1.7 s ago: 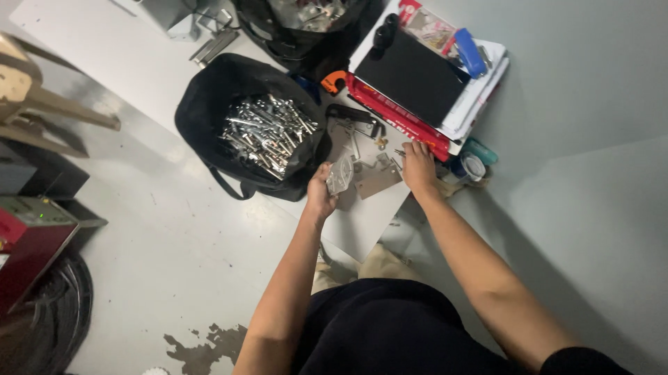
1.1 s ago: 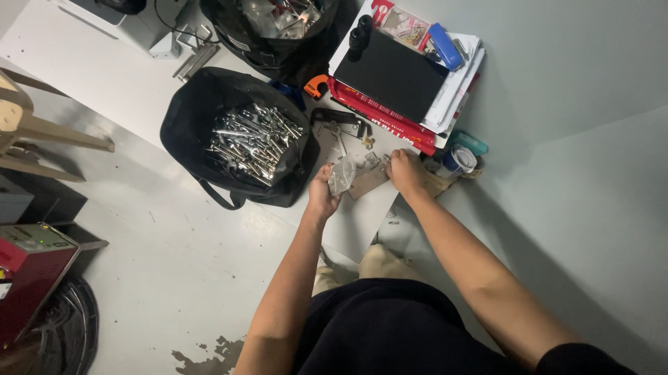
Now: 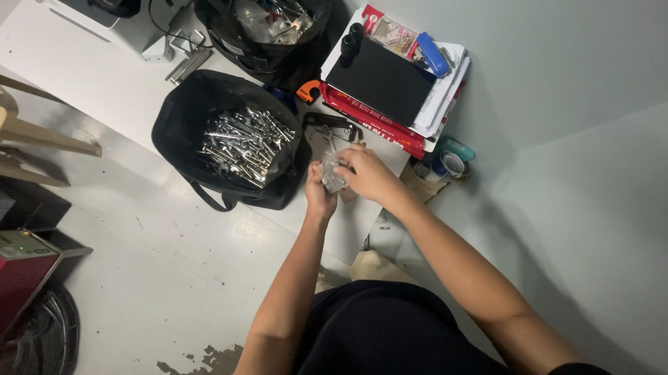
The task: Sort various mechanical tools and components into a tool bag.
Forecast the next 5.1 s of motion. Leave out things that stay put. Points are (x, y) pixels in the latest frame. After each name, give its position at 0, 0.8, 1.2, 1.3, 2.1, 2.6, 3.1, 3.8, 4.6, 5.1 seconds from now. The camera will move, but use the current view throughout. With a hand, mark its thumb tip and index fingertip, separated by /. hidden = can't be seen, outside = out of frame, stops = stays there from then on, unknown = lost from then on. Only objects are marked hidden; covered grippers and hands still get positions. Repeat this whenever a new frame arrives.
small clear plastic parts bag: (333, 174) (322, 187) (316, 188) (316, 187) (320, 184) (321, 184) (320, 181) (318, 182) (316, 180) (312, 182)
left hand: (313, 164)/(321, 162) (312, 176)/(311, 174) (305, 179)/(305, 176) (303, 179)/(304, 176) (305, 173)/(309, 174) (313, 172)/(316, 170) (312, 171)/(315, 168) (306, 172)/(312, 171) (310, 171)/(311, 166) (304, 173)/(307, 169)
right hand: (337, 170)/(337, 158) (341, 153)/(337, 137) (343, 152)/(341, 141) (342, 153)/(340, 143) (346, 149)/(338, 143) (320, 177)/(317, 169) (353, 145)/(348, 133) (339, 150)/(340, 139) (343, 162)/(338, 157) (338, 172)/(345, 159)

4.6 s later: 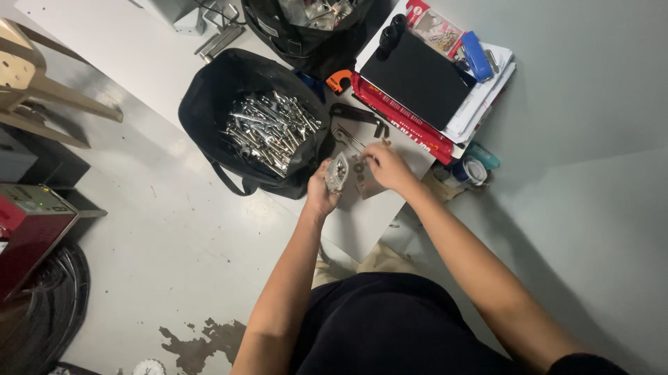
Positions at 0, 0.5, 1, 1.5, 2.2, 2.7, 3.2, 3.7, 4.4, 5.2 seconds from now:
small clear plastic parts bag: (337, 174) (332, 176) (342, 175) (345, 173) (333, 180) (329, 180) (324, 182) (329, 178) (348, 179) (353, 173)
left hand: (332, 165)/(334, 160) (325, 166)/(329, 163) (331, 163)/(334, 161) (338, 165)/(338, 160) (325, 171)/(327, 167) (321, 170)/(323, 167) (317, 173)/(321, 168) (323, 168)/(326, 165) (344, 168)/(347, 164) (348, 170)/(351, 162)
right hand: (369, 160)/(363, 154) (359, 168)/(368, 156) (364, 152)/(368, 145) (378, 151)/(376, 147) (355, 174)/(364, 171) (360, 174)/(371, 166) (346, 145)/(352, 140) (347, 110)/(352, 100) (388, 151)/(390, 141) (377, 160)/(376, 150)

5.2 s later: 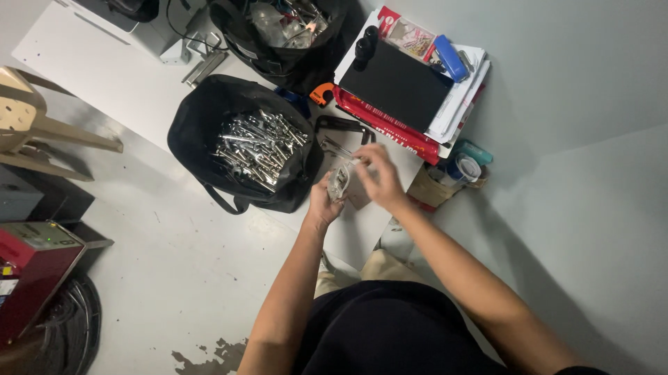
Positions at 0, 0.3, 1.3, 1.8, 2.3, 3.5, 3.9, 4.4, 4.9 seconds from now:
small clear plastic parts bag: (339, 181) (335, 186) (318, 195) (321, 192) (327, 183) (329, 188) (335, 178) (338, 177) (336, 182)
left hand: (335, 179)/(337, 171) (332, 180)/(333, 173) (313, 188)/(314, 183) (315, 186)/(316, 180) (320, 175)/(319, 171) (323, 180)/(322, 176) (329, 172)/(329, 166) (331, 167)/(333, 160) (334, 173)/(332, 169)
right hand: (355, 168)/(354, 158) (366, 163)/(366, 157) (348, 154)/(341, 144) (347, 157)/(347, 153) (331, 172)/(330, 163) (337, 154)/(340, 151) (340, 166)/(344, 163) (352, 166)/(347, 167) (343, 176)/(344, 174)

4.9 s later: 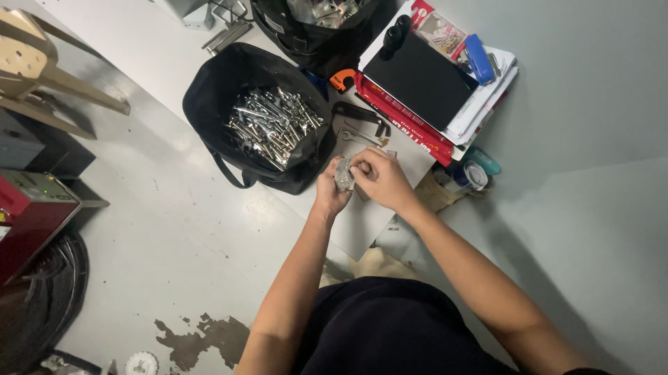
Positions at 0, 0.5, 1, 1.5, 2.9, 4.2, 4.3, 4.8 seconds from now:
small clear plastic parts bag: (344, 174) (342, 169) (304, 156) (273, 107) (270, 91) stops
small silver wrench: (354, 138) (354, 138) (354, 138) (354, 138) (354, 138) (335, 161) (337, 161) (337, 168)
left hand: (342, 165)/(341, 161) (335, 167)/(331, 157) (276, 151)/(289, 153) (260, 102)/(258, 99) (338, 157)/(337, 132) (342, 157)/(344, 161) (341, 156)/(349, 159) (346, 168)/(350, 173)
right hand: (354, 168)/(356, 166) (332, 176)/(346, 156) (310, 140)/(316, 139) (283, 97)/(285, 97) (360, 135)/(357, 124) (361, 160)/(366, 158) (353, 166)/(356, 164) (377, 157)/(384, 141)

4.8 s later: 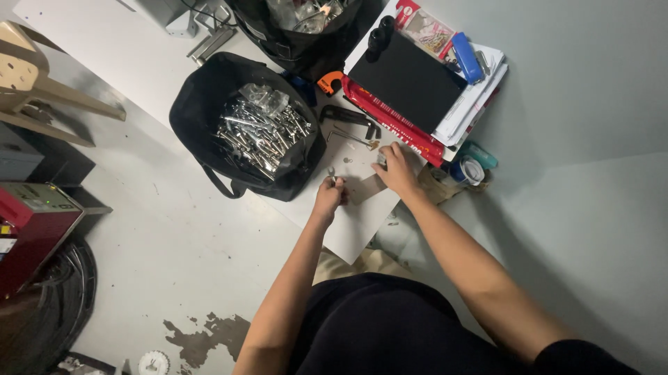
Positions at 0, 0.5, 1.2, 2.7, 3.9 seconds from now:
flat rectangular metal plate: (366, 189) (366, 189) (366, 189) (350, 181) hidden
small silver wrench: (333, 177) (279, 154) (245, 149) hidden hidden
left hand: (342, 177)/(346, 182) (293, 145)/(300, 143) (256, 145)/(250, 146) (325, 177)/(326, 171) (194, 144)/(177, 115)
right hand: (372, 166)/(379, 149) (300, 163)/(284, 143) (264, 154)/(253, 143) (360, 179)/(358, 172) (259, 148)/(260, 146)

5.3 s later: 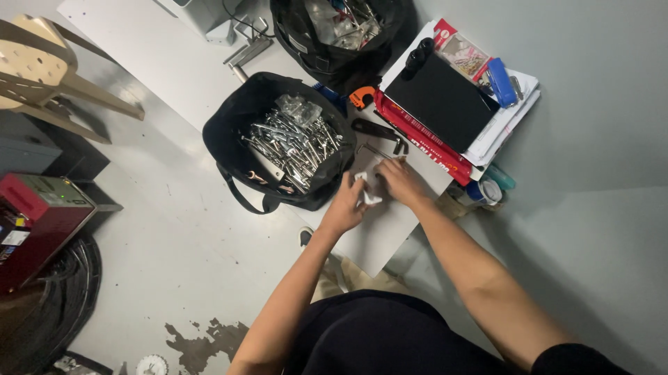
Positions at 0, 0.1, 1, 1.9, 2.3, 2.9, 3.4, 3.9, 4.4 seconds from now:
black tool bag full of wrenches: (279, 141) (279, 141) (279, 141) (279, 141) (279, 141) (279, 141) (279, 141) (279, 141) (295, 126)
white metal angle bracket: (367, 191) (363, 177) (218, 69) (189, 56) (193, 59) (242, 66) (295, 130) (286, 113) (275, 107)
white metal angle bracket: (221, 32) (221, 32) (221, 32) (233, 44) (228, 60) (262, 57) (298, 122) (291, 107) (291, 115)
left hand: (370, 207)/(367, 187) (369, 194)/(363, 173) (226, 76)/(204, 53) (186, 54)/(189, 56) (190, 55)/(195, 58) (238, 63)/(247, 66) (276, 118)/(266, 111) (276, 126)/(269, 102) (249, 97)/(246, 80)
right hand: (388, 179)/(378, 167) (386, 171)/(378, 156) (231, 73)/(228, 60) (241, 61)/(234, 32) (240, 66)/(234, 53) (268, 69)/(267, 51) (298, 124)/(299, 118) (288, 111)/(290, 99) (344, 109)/(353, 93)

